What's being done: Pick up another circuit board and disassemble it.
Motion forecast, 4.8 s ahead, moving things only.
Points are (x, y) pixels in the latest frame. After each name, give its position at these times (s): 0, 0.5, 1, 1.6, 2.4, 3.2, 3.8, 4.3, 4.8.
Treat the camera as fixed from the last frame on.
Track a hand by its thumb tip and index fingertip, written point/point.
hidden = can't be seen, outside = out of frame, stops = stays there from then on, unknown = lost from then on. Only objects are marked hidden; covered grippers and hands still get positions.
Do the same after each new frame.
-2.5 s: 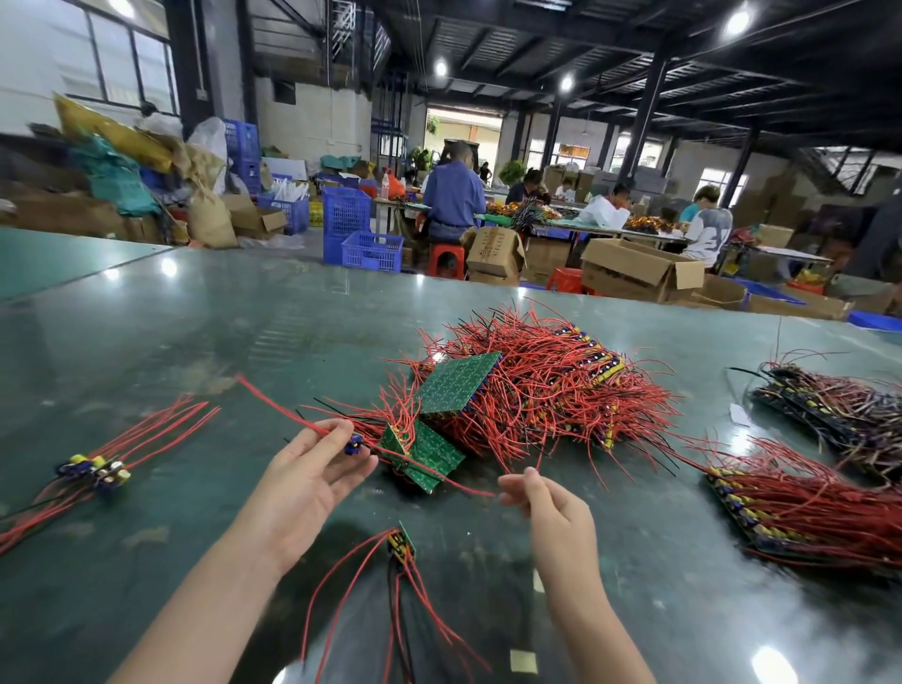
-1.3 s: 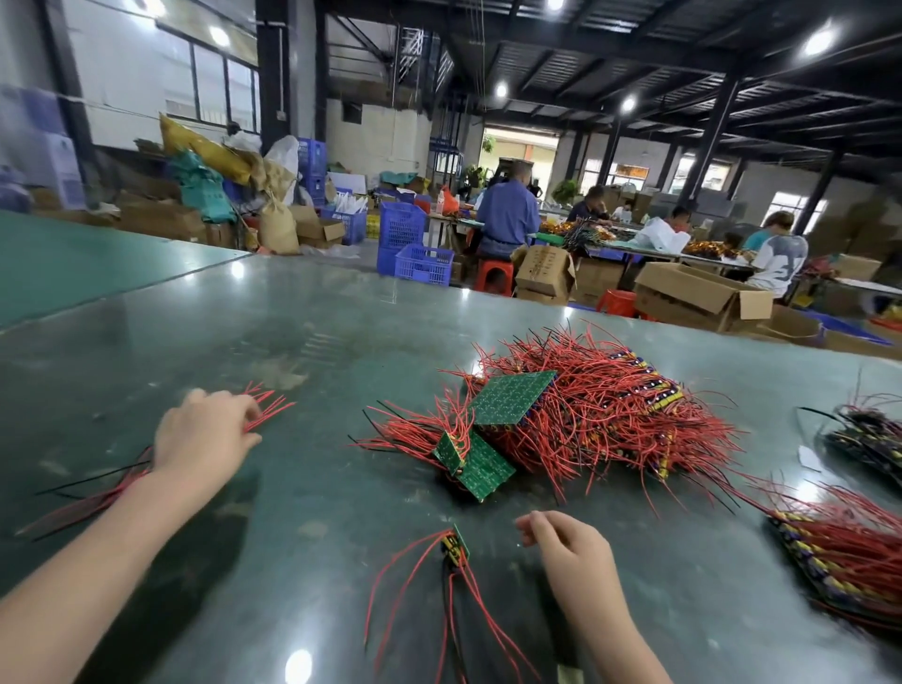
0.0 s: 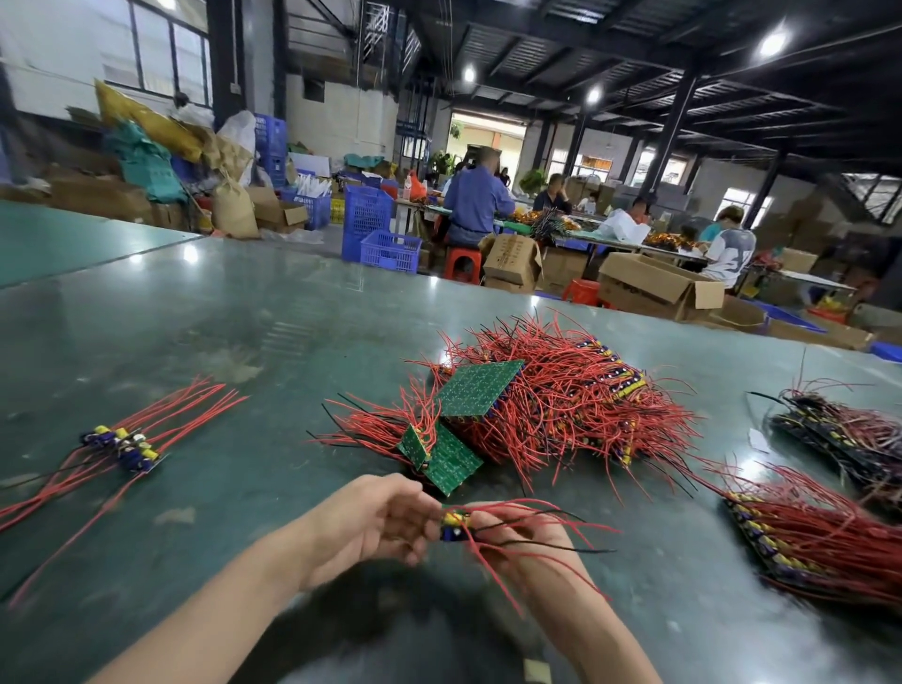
small circuit board with red and black wires: (458, 527) (458, 520) (453, 527) (460, 521) (461, 527) (443, 548) (430, 547) (453, 567) (452, 587)
small circuit board with red and black wires: (448, 525) (447, 517) (443, 520) (426, 547) stops
left hand: (433, 503)/(449, 523) (460, 536)/(451, 523) (452, 516)/(451, 513) (383, 483)/(423, 446) (463, 550)/(467, 523) (470, 529)/(475, 553) (461, 542)/(455, 562) (484, 541)/(488, 562) (478, 565)/(470, 575)
right hand: (464, 523)/(459, 520) (446, 541)/(456, 531) (453, 539)/(453, 528) (457, 520)/(456, 514) (461, 518)/(465, 525) (490, 491)/(472, 494) (502, 482)/(474, 505) (519, 479)/(495, 469) (537, 472)/(505, 464)

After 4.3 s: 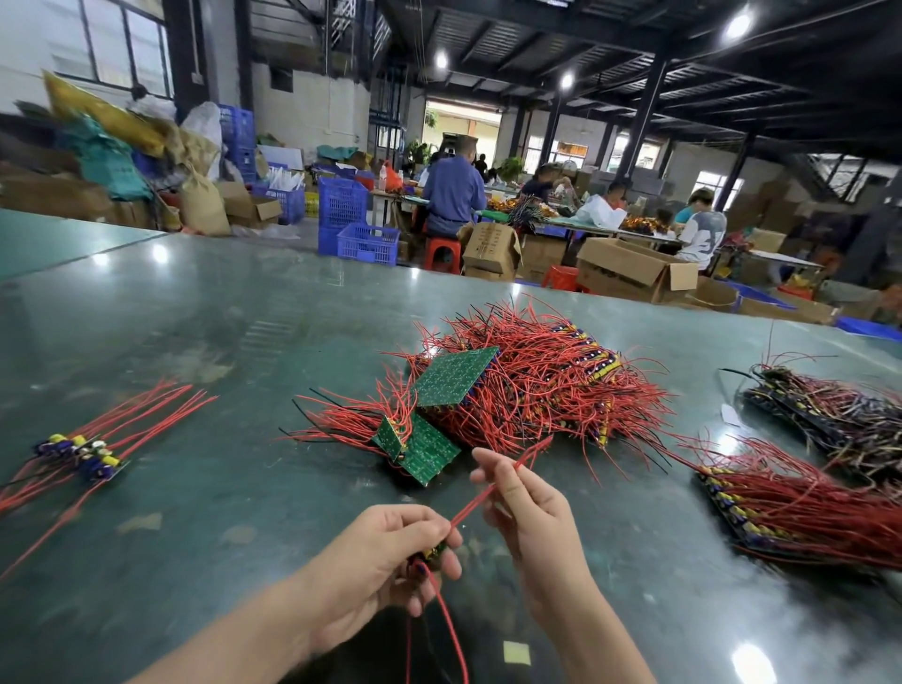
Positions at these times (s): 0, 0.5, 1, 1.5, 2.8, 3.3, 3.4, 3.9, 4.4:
small circuit board with red and black wires: (427, 556) (428, 576) (430, 574) (420, 515) (417, 495) (418, 489) (413, 487) (407, 478) (420, 501)
left hand: (457, 528)/(462, 549) (454, 553)/(446, 563) (455, 545)/(466, 553) (423, 493)/(441, 488) (422, 499)/(420, 481) (423, 491)/(416, 478) (419, 489)/(411, 475) (414, 484)/(405, 472) (428, 506)/(421, 491)
right hand: (493, 464)/(467, 455) (509, 457)/(479, 450) (528, 447)/(481, 455) (423, 504)/(407, 551) (428, 519)/(419, 526) (435, 510)/(422, 509) (436, 514)/(420, 514) (429, 519)/(418, 520) (427, 515)/(422, 515)

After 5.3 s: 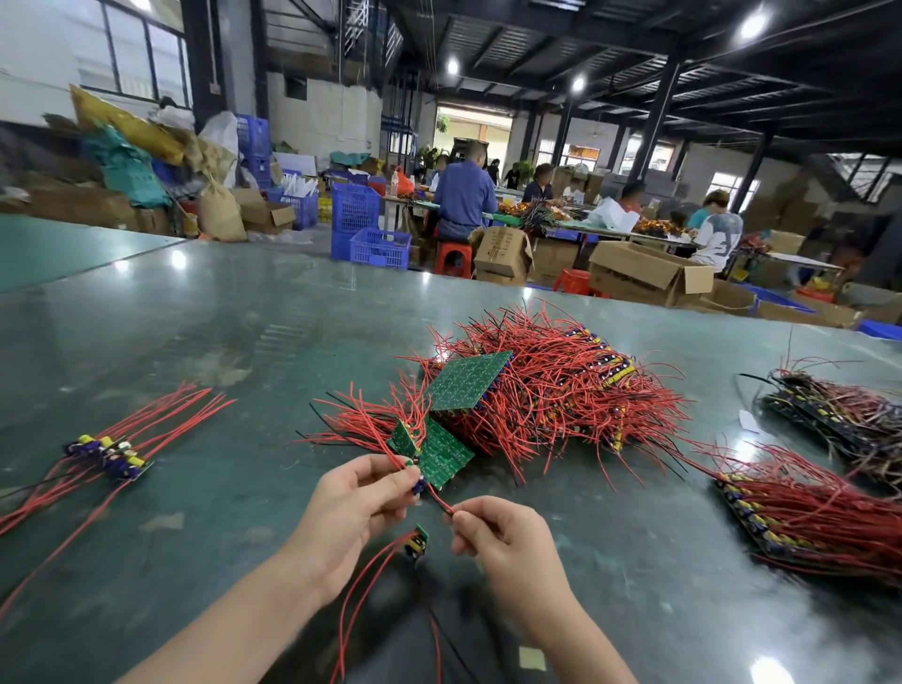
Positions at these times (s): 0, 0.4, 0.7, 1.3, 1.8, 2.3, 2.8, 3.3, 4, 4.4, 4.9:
small circuit board with red and black wires: (414, 479) (410, 487) (417, 490) (426, 490) (412, 479) (386, 458) (362, 449) (353, 446) (404, 482) (430, 507) (419, 488)
left hand: (418, 480)/(413, 468) (424, 500)/(405, 473) (431, 510)/(414, 476) (428, 495)/(422, 482) (408, 478)/(413, 473) (383, 459)/(389, 457) (364, 441)/(367, 446) (358, 441)/(358, 437) (415, 479)/(410, 472) (438, 520)/(430, 494) (417, 492)/(420, 478)
right hand: (453, 514)/(440, 531) (446, 520)/(436, 536) (446, 527)/(434, 546) (442, 514)/(431, 526) (442, 515)/(433, 532) (449, 517)/(438, 534) (458, 510)/(444, 532) (461, 519)/(445, 533) (451, 507)/(433, 525) (426, 526)/(422, 549) (435, 518)/(425, 530)

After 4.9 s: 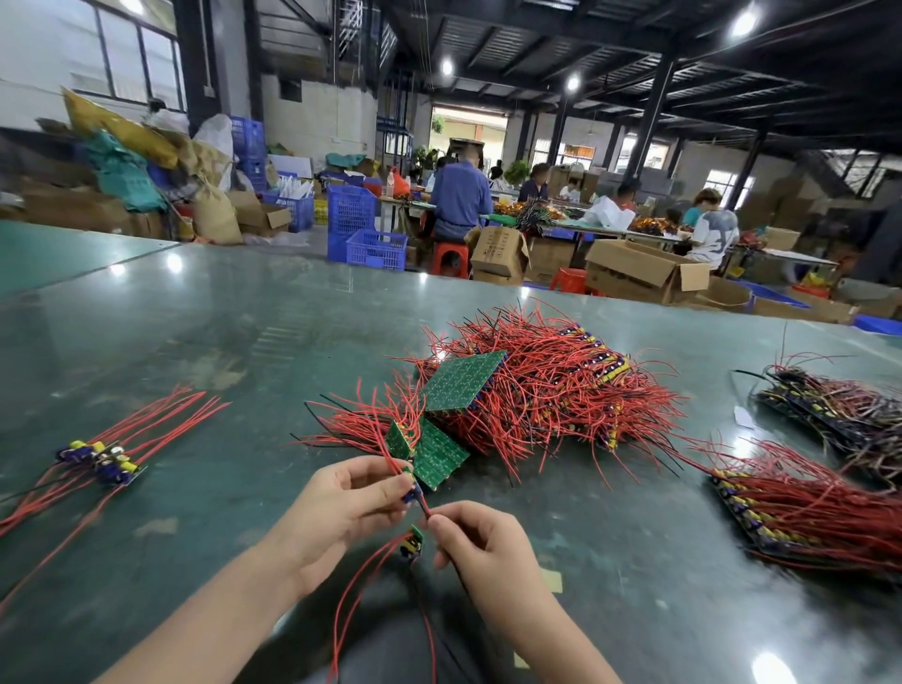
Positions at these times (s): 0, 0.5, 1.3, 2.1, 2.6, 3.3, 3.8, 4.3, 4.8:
small circuit board with red and black wires: (409, 488) (298, 425) hidden (111, 466) stops
small circuit board with red and black wires: (411, 544) (411, 544) (411, 544) (445, 508) (441, 510) (450, 525) (434, 542) (420, 527) (396, 526)
left hand: (409, 492)/(413, 478) (304, 418)/(309, 414) (226, 459)/(227, 441) (423, 493)/(429, 487) (442, 521)/(453, 518) (450, 524)/(452, 519) (444, 522)/(447, 530) (443, 511)/(432, 526) (422, 516)/(409, 523)
right hand: (428, 518)/(417, 530) (467, 496)/(441, 504) (430, 527)/(422, 513) (438, 514)/(436, 496) (433, 513)/(433, 500) (463, 495)/(453, 497) (471, 482)/(456, 485) (500, 468)/(473, 471) (509, 473)/(483, 496)

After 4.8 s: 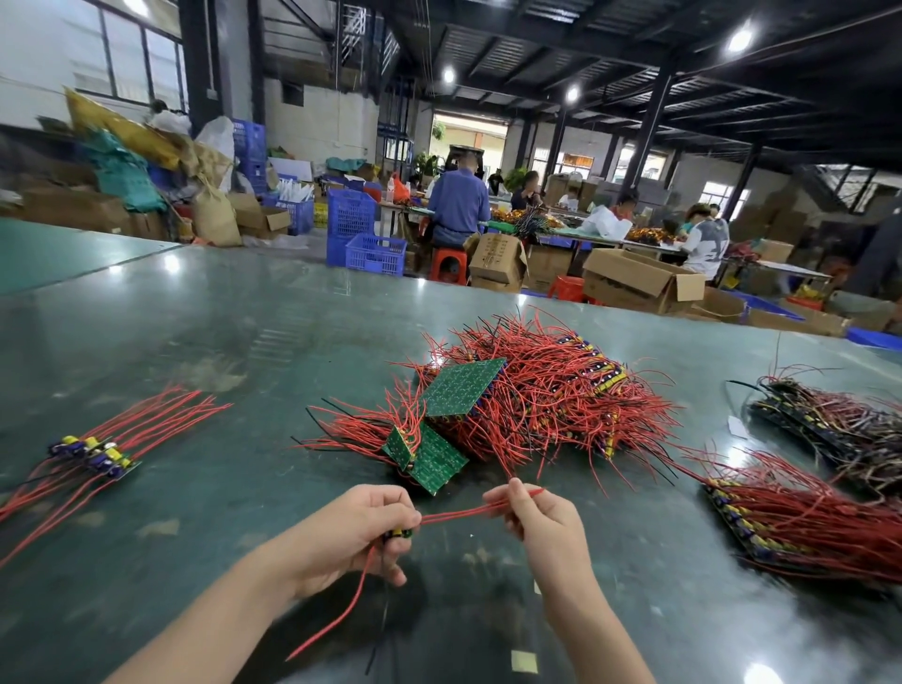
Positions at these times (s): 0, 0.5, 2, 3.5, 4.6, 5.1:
small circuit board with red and black wires: (397, 530) (416, 555) (440, 504) (424, 503) (393, 469) (377, 457)
left hand: (423, 521)/(410, 527) (447, 544)/(428, 547) (445, 508)/(443, 489) (427, 493)/(429, 488) (389, 458)/(395, 452) (372, 447)/(376, 441)
right hand: (509, 479)/(483, 502) (535, 470)/(505, 466) (428, 526)/(418, 536) (433, 521)/(416, 530) (457, 513)/(448, 539) (468, 513)/(450, 524)

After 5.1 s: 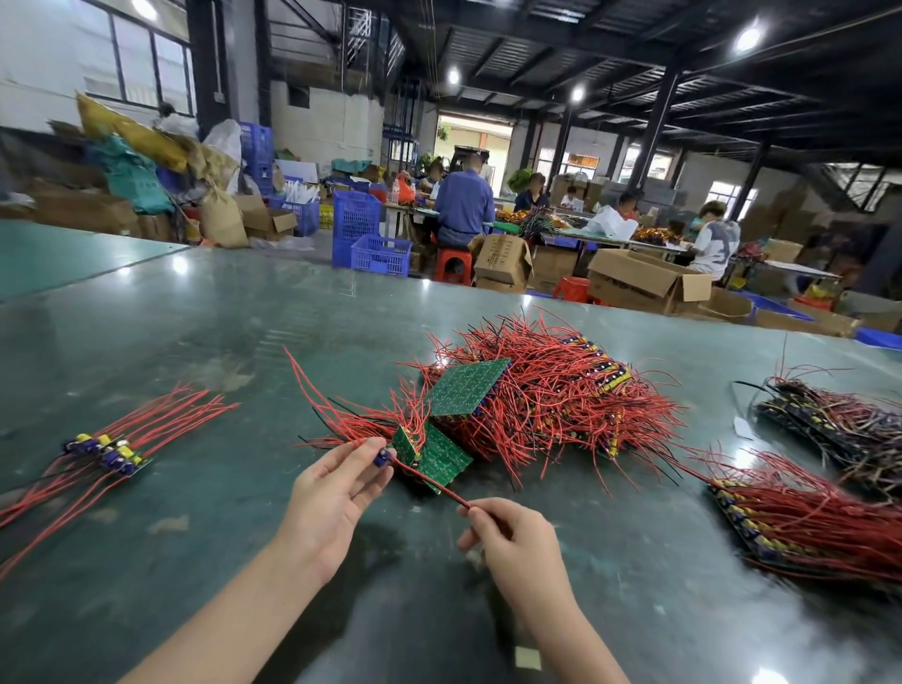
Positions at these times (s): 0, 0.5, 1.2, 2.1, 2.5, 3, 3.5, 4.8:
small circuit board with red and black wires: (382, 456) (379, 456) (372, 452) (423, 489) (413, 478) (392, 463) (387, 458) (302, 432)
left hand: (378, 446)/(381, 440) (377, 449)/(374, 442) (368, 442)/(367, 439) (428, 492)/(432, 494) (410, 466)/(422, 483) (390, 453)/(398, 458) (381, 448)/(387, 448) (303, 460)/(331, 419)
right hand: (472, 512)/(455, 522) (470, 520)/(463, 529) (480, 512)/(464, 521) (433, 510)/(402, 523) (432, 523)/(404, 521) (432, 528)/(409, 534) (425, 547)/(404, 564) (499, 497)/(505, 537)

